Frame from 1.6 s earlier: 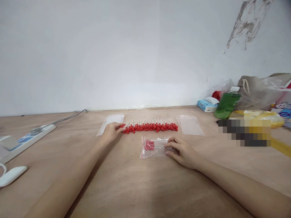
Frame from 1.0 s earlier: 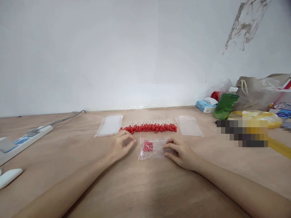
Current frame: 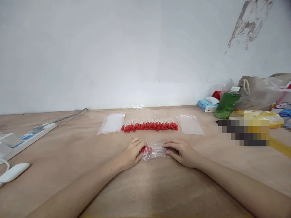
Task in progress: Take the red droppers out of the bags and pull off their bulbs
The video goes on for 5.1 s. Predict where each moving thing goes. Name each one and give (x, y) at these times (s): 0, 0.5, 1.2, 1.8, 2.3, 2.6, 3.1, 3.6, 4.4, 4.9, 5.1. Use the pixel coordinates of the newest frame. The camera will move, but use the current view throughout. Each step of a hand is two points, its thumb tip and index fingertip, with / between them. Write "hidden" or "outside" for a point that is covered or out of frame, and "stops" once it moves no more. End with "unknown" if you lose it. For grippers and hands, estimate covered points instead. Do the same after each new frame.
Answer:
clear zip bag: (157, 150) (156, 148) (154, 149) (154, 149) (154, 149) (154, 149) (154, 149) (156, 151) (162, 150) (198, 114) (212, 99)
bunch of red droppers: (145, 149) (138, 146) (111, 122) hidden hidden hidden hidden hidden hidden hidden hidden
red dropper: (147, 151) (139, 154) (139, 154) (139, 154) (131, 148) (112, 122) (134, 125) hidden hidden hidden hidden
left hand: (144, 152)/(146, 151) (139, 145)/(143, 144) (114, 122)/(111, 121) (124, 130)/(126, 129) (127, 148)/(130, 147) (113, 125)/(111, 124) (141, 125)/(139, 123) (147, 166)/(155, 152) (144, 156)/(146, 136) (144, 155)/(146, 138) (144, 156)/(147, 139)
right hand: (168, 153)/(162, 147) (168, 152)/(162, 147) (168, 153)/(163, 147) (168, 153)/(163, 147) (168, 153)/(163, 147) (168, 153)/(163, 147) (168, 153)/(162, 147) (167, 154)/(162, 146) (172, 141)/(170, 138) unknown

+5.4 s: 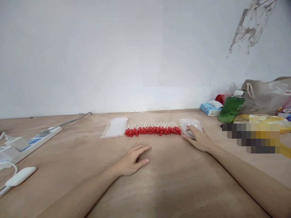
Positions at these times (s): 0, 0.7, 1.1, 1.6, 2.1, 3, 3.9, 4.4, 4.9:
red dropper bulb: hidden hidden (154, 130) (141, 144) (144, 149) (146, 152) (137, 142) (127, 141) (136, 139)
clear dropper tube: hidden hidden hidden (151, 148) (152, 150) (154, 152) (159, 144) (156, 140) (155, 142)
left hand: (149, 161)/(153, 147) (147, 146)/(148, 141) (156, 129)/(157, 129) (138, 143)/(141, 143) (140, 151)/(143, 151) (145, 151)/(144, 154) (136, 144)/(138, 142) (128, 143)/(129, 142) (130, 139)/(130, 135)
right hand: (185, 136)/(186, 131) (185, 136)/(188, 126) (187, 134)/(189, 127) (186, 134)/(185, 130) (154, 151)/(150, 147) (155, 152)/(156, 157) (163, 144)/(160, 144) (157, 142)/(157, 143) (152, 151)/(153, 144)

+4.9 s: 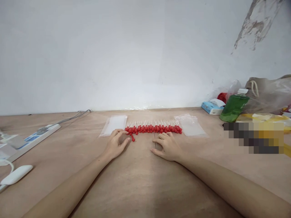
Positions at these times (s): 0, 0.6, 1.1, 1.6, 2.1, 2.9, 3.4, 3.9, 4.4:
red dropper bulb: hidden (129, 130) (137, 139) (146, 150) (147, 154) (130, 141) (129, 140) stops
clear dropper tube: hidden hidden (147, 131) (155, 150) (156, 155) (162, 141) (159, 141) (157, 141) (157, 141)
left hand: (129, 138)/(129, 133) (130, 128)/(130, 126) (135, 142)/(137, 140) (146, 155)/(149, 149) (146, 154)/(144, 158) (130, 143)/(133, 140) (131, 140)/(129, 138) (128, 131)/(125, 129) (127, 126)/(124, 124)
right hand: (152, 150)/(153, 143) (152, 151)/(153, 142) (160, 150)/(160, 132) (158, 152)/(154, 150) (158, 156)/(156, 156) (168, 143)/(164, 141) (161, 141)/(160, 141) (157, 151)/(155, 139) (158, 151)/(156, 134)

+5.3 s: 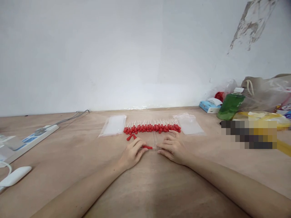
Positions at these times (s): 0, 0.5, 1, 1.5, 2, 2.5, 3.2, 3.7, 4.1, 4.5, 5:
red dropper bulb: (148, 147) (148, 151) (123, 136) (125, 140) (127, 139) stops
red dropper bulb: hidden hidden hidden hidden hidden (128, 126) (151, 147) (150, 154) (144, 148) (122, 133) (124, 139)
clear dropper tube: (157, 148) (157, 152) (163, 139) (158, 140) (158, 141) (158, 141) hidden hidden hidden hidden hidden
clear dropper tube: hidden hidden hidden hidden hidden hidden (159, 146) (158, 154) (167, 139) (163, 137) (157, 141)
left hand: (146, 149)/(148, 146) (147, 152)/(147, 153) (124, 137)/(126, 133) (130, 139)/(128, 136) (133, 132)/(133, 130) (133, 126)/(132, 126) (148, 149)/(149, 147) (147, 153)/(147, 157) (143, 147)/(143, 151) (122, 134)/(122, 134) (127, 137)/(126, 138)
right hand: (159, 152)/(156, 147) (160, 152)/(159, 153) (168, 140)/(165, 138) (158, 145)/(158, 139) (160, 150)/(156, 135) (160, 151)/(156, 134) (160, 148)/(158, 145) (160, 155)/(161, 156) (171, 142)/(168, 142) (168, 139)/(166, 140) (157, 142)/(158, 140)

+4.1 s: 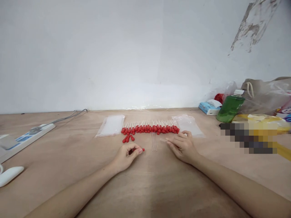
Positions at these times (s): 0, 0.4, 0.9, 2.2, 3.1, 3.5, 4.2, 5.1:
red dropper bulb: (141, 150) (119, 134) (121, 140) hidden (123, 140) stops
red dropper bulb: hidden hidden hidden (135, 126) (144, 150) (145, 156) (138, 151) (121, 138)
clear dropper tube: (165, 141) (161, 138) (154, 143) hidden hidden hidden hidden hidden
clear dropper tube: hidden hidden hidden hidden (153, 150) (154, 157) (157, 149) (153, 140)
left hand: (141, 149)/(140, 152) (119, 135)/(119, 135) (124, 137)/(123, 139) (140, 126)/(142, 125) (142, 154)/(145, 151) (146, 157)/(146, 161) (139, 152)/(141, 152) (122, 137)/(122, 137)
right hand: (169, 144)/(166, 144) (166, 140)/(164, 142) (154, 144)/(156, 141) (148, 153)/(152, 141) (155, 152)/(153, 150) (157, 157)/(157, 159) (163, 151)/(159, 150) (156, 140)/(154, 138)

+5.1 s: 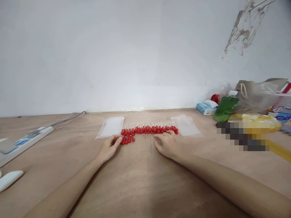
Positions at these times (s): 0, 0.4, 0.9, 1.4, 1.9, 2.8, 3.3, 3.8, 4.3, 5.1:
red dropper bulb: hidden hidden (121, 131) (120, 129) (139, 146) (128, 152) (118, 137) (119, 140) stops
clear dropper tube: hidden hidden hidden hidden (152, 145) (161, 150) (158, 142) (152, 140) (149, 143) hidden
left hand: (122, 138)/(122, 138) (122, 139)/(122, 137) (127, 135)/(127, 131) (123, 130)/(124, 128) (139, 148)/(138, 145) (135, 153)/(135, 157) (117, 137)/(117, 135) (119, 138)/(119, 138) (120, 135)/(120, 135) (123, 125)/(122, 127)
right hand: (156, 140)/(154, 139) (149, 158)/(150, 141) (147, 155)/(148, 139) (145, 155)/(147, 139) (155, 150)/(154, 134) (162, 151)/(163, 155) (163, 144)/(162, 146) (154, 138)/(154, 141) (151, 146)/(150, 140) (153, 146)/(148, 139)

